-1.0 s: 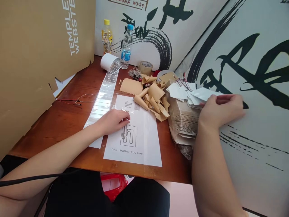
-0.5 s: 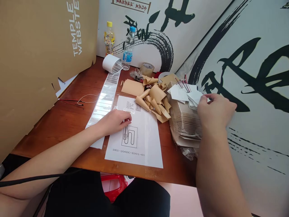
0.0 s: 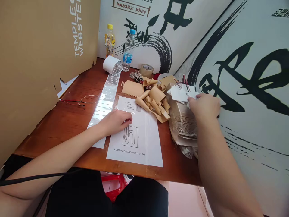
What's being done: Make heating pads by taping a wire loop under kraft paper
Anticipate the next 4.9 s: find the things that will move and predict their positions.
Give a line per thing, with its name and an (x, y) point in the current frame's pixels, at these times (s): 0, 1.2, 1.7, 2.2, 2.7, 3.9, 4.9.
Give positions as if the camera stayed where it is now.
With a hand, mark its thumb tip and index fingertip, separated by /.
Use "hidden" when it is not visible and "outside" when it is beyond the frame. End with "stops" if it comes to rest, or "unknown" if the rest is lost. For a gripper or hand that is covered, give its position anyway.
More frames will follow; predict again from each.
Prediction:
rectangular kraft paper sheet: (133, 89) (130, 88) (132, 86) (130, 104) (135, 122) (133, 123) (143, 139)
left hand: (130, 121)/(129, 123) (120, 110)/(119, 106) (120, 110)/(120, 106) (122, 96)/(124, 103) (133, 112)/(129, 113) (125, 91)/(113, 108) (132, 124)/(131, 127)

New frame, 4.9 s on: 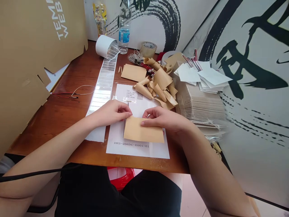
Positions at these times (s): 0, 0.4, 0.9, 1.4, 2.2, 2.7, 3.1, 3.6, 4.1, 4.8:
left hand: (131, 115)/(131, 118) (124, 112)/(129, 114) (127, 118)/(129, 114) (128, 122)/(130, 112) (134, 126)/(138, 130) (140, 135)/(143, 131) (138, 135)/(144, 133) (129, 125)/(132, 124) (126, 129)/(127, 134) (125, 134)/(126, 139)
right hand: (139, 127)/(144, 123) (138, 126)/(145, 123) (137, 125)/(145, 123) (137, 125)/(145, 122) (139, 125)/(147, 118) (149, 128)/(151, 117) (148, 137)/(147, 117) (150, 131)/(148, 118) (135, 122)/(139, 123) (134, 118)/(137, 120)

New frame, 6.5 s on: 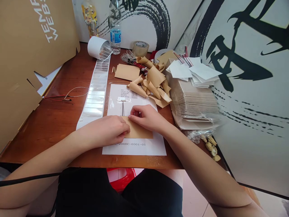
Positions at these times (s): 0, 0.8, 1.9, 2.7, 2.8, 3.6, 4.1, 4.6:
rectangular kraft paper sheet: (136, 130) (136, 129) (136, 129) (136, 129) (136, 129) (135, 133) (124, 125) (127, 119)
left hand: (120, 133)/(123, 137) (118, 134)/(119, 137) (119, 134)/(120, 138) (118, 134)/(120, 138) (119, 134)/(120, 138) (117, 133)/(120, 135) (117, 129)/(115, 134) (116, 125)/(111, 130)
right hand: (129, 117)/(133, 120) (129, 117)/(133, 119) (130, 117)/(133, 120) (129, 117)/(133, 120) (129, 117)/(133, 120) (132, 125)/(133, 126) (127, 135)/(127, 132) (125, 136)/(128, 134)

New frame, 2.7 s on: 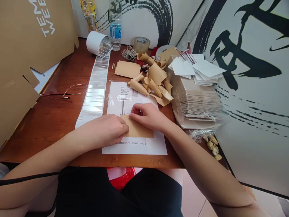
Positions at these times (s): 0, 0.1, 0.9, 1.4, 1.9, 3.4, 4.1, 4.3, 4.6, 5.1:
rectangular kraft paper sheet: (137, 128) (137, 128) (136, 132) (124, 123) (127, 117) (132, 127) (136, 127) stops
left hand: (118, 133)/(120, 137) (119, 133)/(120, 137) (117, 132)/(120, 134) (117, 128)/(115, 133) (116, 124)/(111, 129) (121, 124)/(120, 115) (122, 124)/(120, 117) (122, 124)/(120, 117) (122, 124)/(120, 117) (123, 127)/(120, 115)
right hand: (130, 115)/(133, 118) (129, 116)/(133, 118) (132, 123)/(133, 125) (127, 134)/(127, 131) (125, 135)/(128, 133) (129, 128)/(135, 119) (132, 127)/(139, 117) (132, 123)/(140, 116) (135, 119)/(144, 118) (135, 121)/(144, 125)

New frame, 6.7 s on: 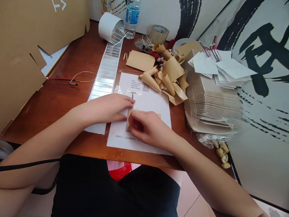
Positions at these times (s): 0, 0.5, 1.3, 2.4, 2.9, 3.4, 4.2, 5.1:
rectangular kraft paper sheet: (144, 115) (142, 115) (143, 114) (145, 124) (143, 123) (145, 118) (145, 106) (148, 123)
left hand: (125, 117)/(133, 109) (124, 115)/(131, 110) (124, 112)/(130, 107) (126, 106)/(128, 105) (130, 131)/(137, 107) (132, 136)/(140, 107) (138, 97)/(137, 99) (129, 103)/(127, 106)
right hand: (133, 129)/(134, 129) (132, 130)/(134, 132) (133, 131)/(134, 133) (141, 118)/(153, 114) (144, 120)/(156, 124) (147, 109)/(151, 111) (153, 94)/(145, 100) (140, 115)/(149, 119)

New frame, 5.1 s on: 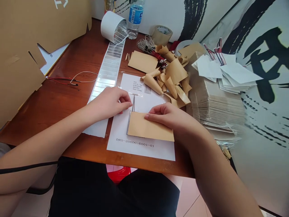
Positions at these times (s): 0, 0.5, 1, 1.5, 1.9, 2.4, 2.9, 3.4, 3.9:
left hand: (131, 105)/(128, 108) (128, 108)/(127, 109) (131, 118)/(128, 110) (131, 117)/(128, 110) (132, 118)/(128, 111) stops

